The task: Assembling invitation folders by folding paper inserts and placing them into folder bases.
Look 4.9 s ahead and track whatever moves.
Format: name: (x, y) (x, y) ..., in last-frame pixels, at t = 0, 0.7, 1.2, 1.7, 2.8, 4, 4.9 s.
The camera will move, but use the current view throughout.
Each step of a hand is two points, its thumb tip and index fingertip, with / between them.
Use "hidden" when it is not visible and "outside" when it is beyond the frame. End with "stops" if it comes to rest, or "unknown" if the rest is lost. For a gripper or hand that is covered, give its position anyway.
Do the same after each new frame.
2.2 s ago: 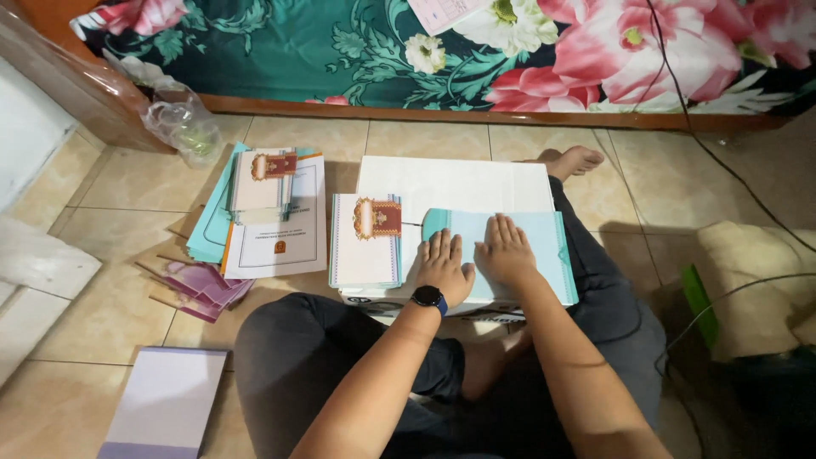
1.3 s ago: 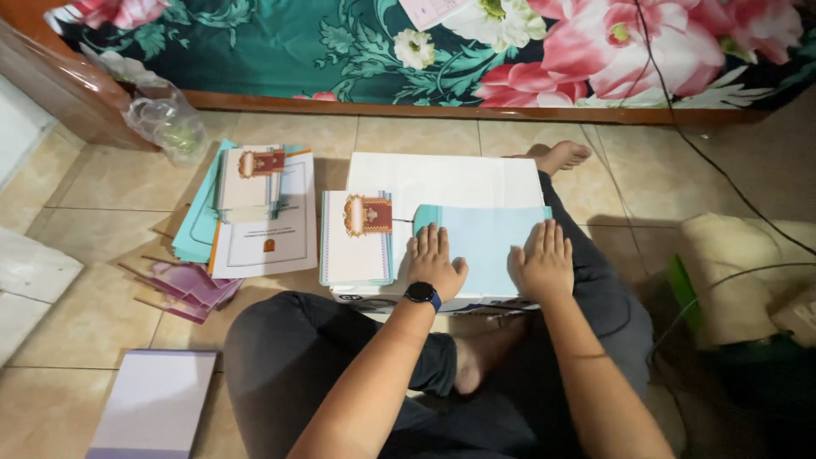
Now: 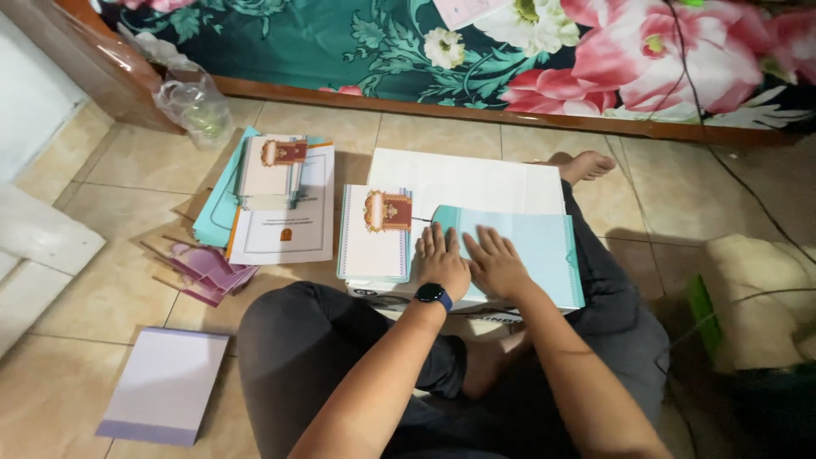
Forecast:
cream and teal folding invitation card: (376, 233) (376, 233) (376, 233) (378, 230) (521, 230) (511, 257) (510, 253)
left hand: (459, 258)/(447, 232) (480, 255)/(457, 228) (374, 245)/(339, 239) (367, 249)/(347, 230) (514, 265)/(509, 271) (453, 272)/(444, 252) (476, 249)/(469, 229)
right hand: (469, 260)/(469, 234) (520, 260)/(544, 242) (475, 270)/(480, 254) (392, 292)/(385, 263) (540, 235)/(539, 247) (571, 281)/(580, 293) (496, 268)/(508, 247)

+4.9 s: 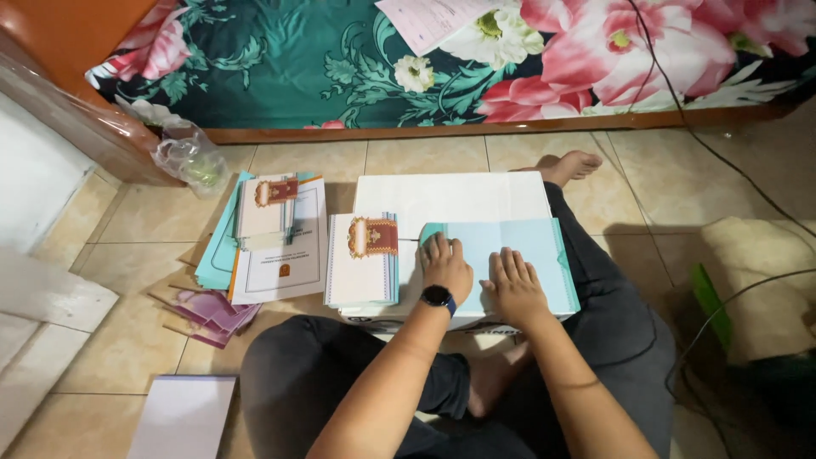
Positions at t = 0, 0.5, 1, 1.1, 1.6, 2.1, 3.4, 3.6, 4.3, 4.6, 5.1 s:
cream and teal folding invitation card: (362, 259) (362, 259) (362, 259) (362, 259) (362, 259) (362, 259) (362, 259) (362, 259) (396, 243) (464, 240) (499, 240)
left hand: (460, 262)/(452, 243) (465, 258)/(451, 234) (462, 257)/(446, 233) (462, 257)/(444, 233) (464, 256)/(441, 234) (460, 254)/(446, 234) (466, 297)/(456, 271) (411, 281)/(408, 271) (404, 271)/(405, 269) (437, 262)/(423, 234) (477, 252)/(476, 246)
right hand: (485, 278)/(496, 255) (495, 238)/(510, 221) (515, 247)/(521, 225) (523, 240)/(536, 220) (506, 256)/(514, 232) (491, 290)/(494, 263) (520, 269)/(554, 251) (505, 278)/(528, 254) (429, 244)/(406, 245) (491, 259)/(486, 254) (514, 239)/(514, 255)

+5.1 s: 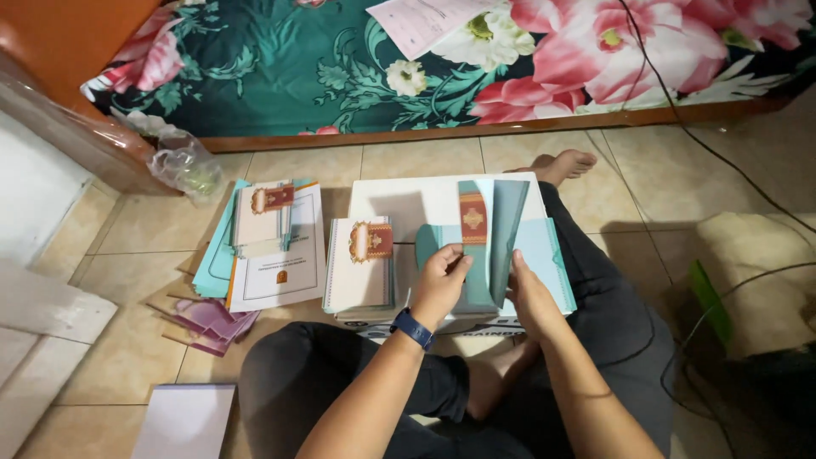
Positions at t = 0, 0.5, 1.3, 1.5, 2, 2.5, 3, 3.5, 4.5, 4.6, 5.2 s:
cream and teal folding invitation card: (491, 245) (509, 248) (491, 267) (490, 268) (491, 266) (489, 271) stops
left hand: (469, 258)/(468, 252) (444, 254)/(435, 248) (422, 274)/(420, 252) (426, 275)/(426, 262) (464, 275)/(429, 266) (470, 283)/(468, 259) (478, 287)/(465, 257) (468, 276)/(456, 248) (451, 266)/(436, 242) (450, 267)/(436, 243) (450, 268)/(423, 247)
right hand: (504, 244)/(507, 260) (552, 271)/(560, 269) (550, 274)/(566, 266) (551, 275)/(568, 266) (552, 277)/(568, 270) (491, 284)/(492, 256) (485, 279)/(490, 252) (484, 264)/(496, 238) (476, 257)/(485, 232) (491, 249)/(507, 227) (544, 275)/(567, 266)

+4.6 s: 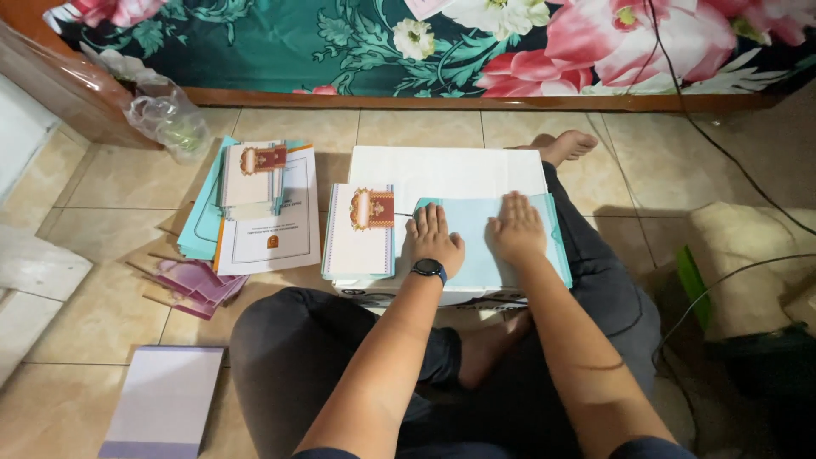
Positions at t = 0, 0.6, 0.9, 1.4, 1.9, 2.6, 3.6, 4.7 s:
cream and teal folding invitation card: (360, 231) (360, 231) (360, 231) (360, 231) (360, 231) (360, 231) (498, 216) (502, 233)
left hand: (453, 233)/(438, 209) (451, 235)/(425, 213) (448, 235)/(431, 212) (468, 244)/(445, 219) (381, 237)/(361, 222) (352, 247)/(327, 242) (483, 218)/(478, 218) (441, 228)/(422, 211)
right hand: (493, 217)/(509, 197) (543, 246)/(564, 238) (540, 243)/(564, 238) (486, 254)/(493, 227) (481, 265)/(475, 242) (384, 290)/(377, 258) (515, 223)/(513, 216) (556, 241)/(560, 238)

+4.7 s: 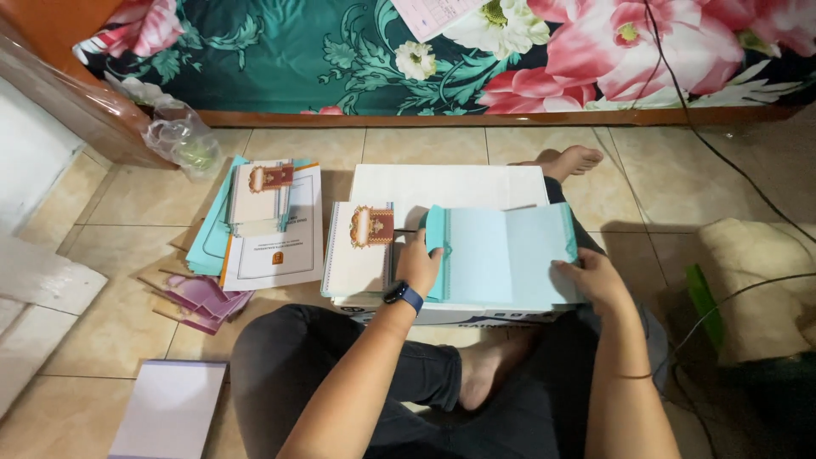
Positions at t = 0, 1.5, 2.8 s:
cream and teal folding invitation card: (502, 255) (493, 261) (483, 259)
left hand: (441, 249)/(422, 231) (450, 261)/(453, 243) (464, 268)/(453, 239)
right hand: (559, 262)/(563, 259) (555, 272)/(576, 259) (515, 239)/(545, 217)

